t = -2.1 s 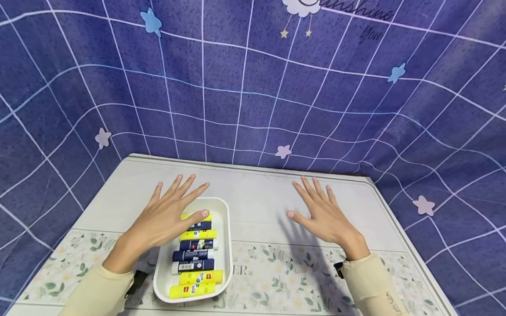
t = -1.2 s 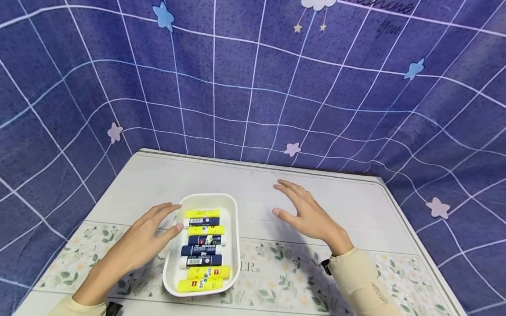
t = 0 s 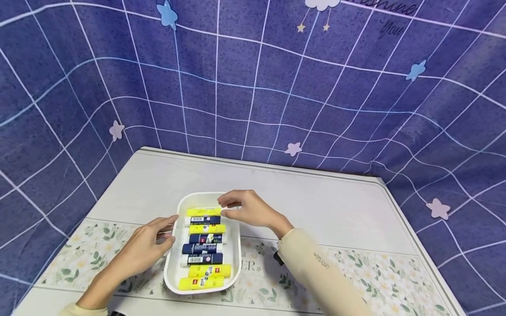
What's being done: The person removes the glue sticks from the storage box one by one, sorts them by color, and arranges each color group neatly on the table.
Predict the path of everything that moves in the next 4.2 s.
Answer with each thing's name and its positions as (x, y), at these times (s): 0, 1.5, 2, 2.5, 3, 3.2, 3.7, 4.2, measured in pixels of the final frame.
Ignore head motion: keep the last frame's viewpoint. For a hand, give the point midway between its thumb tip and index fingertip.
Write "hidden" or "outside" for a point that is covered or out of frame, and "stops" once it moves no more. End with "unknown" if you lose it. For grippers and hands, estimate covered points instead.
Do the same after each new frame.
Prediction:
yellow glue stick: (203, 212) (204, 209) (226, 177) (258, 185) (260, 192) stops
right hand: (214, 208) (202, 208) (223, 178) (254, 183) (255, 191) (255, 191) (255, 191) (252, 173)

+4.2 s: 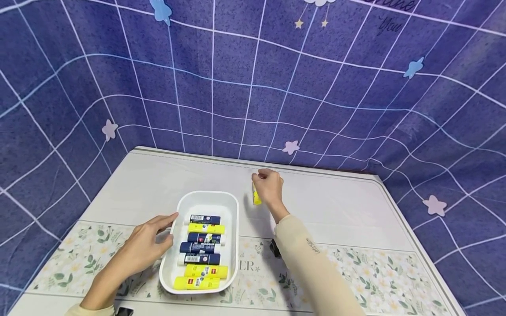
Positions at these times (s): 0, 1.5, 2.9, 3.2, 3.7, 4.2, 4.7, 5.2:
navy blue glue stick: (202, 219) (202, 219) (211, 200) (234, 193) (255, 217) (259, 229) stops
right hand: (250, 173) (192, 215) (203, 196) (225, 187) (248, 210) (253, 222) (252, 223) (259, 201)

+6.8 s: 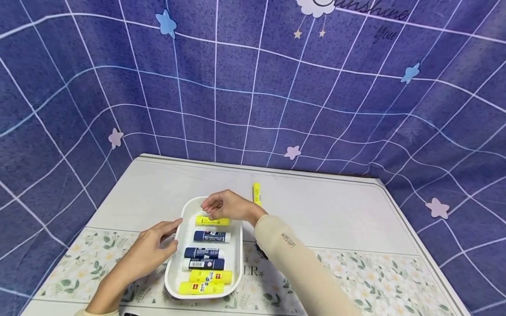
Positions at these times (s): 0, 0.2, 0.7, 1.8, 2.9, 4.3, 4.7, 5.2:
yellow glue stick: (213, 221) (213, 221) (209, 225) (246, 182) (277, 193) stops
right hand: (201, 214) (201, 215) (202, 224) (234, 174) (271, 189) (264, 167) (238, 177) (214, 200)

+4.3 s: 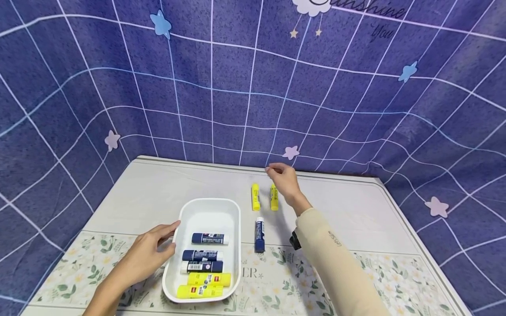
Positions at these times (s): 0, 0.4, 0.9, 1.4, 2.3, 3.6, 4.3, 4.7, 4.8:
navy blue glue stick: (210, 239) (210, 239) (210, 239) (210, 239) (209, 242) (262, 205) (285, 238) stops
right hand: (261, 168) (235, 178) (212, 201) (203, 228) (198, 243) (255, 199) (279, 231) stops

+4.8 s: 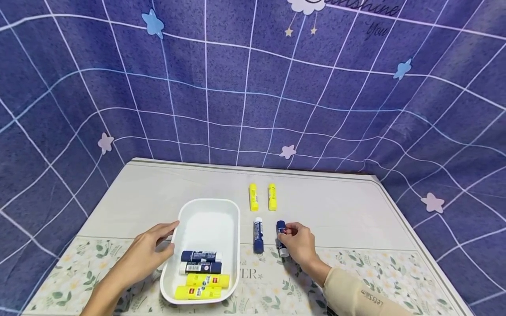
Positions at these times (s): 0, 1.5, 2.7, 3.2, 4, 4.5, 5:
navy blue glue stick: (201, 256) (201, 256) (201, 256) (199, 256) (200, 244) (218, 218) (247, 209)
right hand: (276, 232) (211, 220) (188, 252) (188, 258) (188, 243) (206, 213) (237, 200)

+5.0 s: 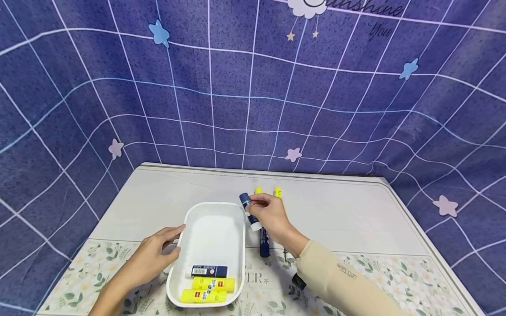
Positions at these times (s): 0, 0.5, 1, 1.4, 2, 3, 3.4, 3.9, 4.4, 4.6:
navy blue glue stick: (251, 212) (285, 223) (306, 238) (310, 241) (309, 241) (305, 237) stops
right hand: (242, 203) (278, 213) (301, 229) (306, 233) (305, 233) (270, 200) (235, 210) (204, 233) (195, 252) (193, 256)

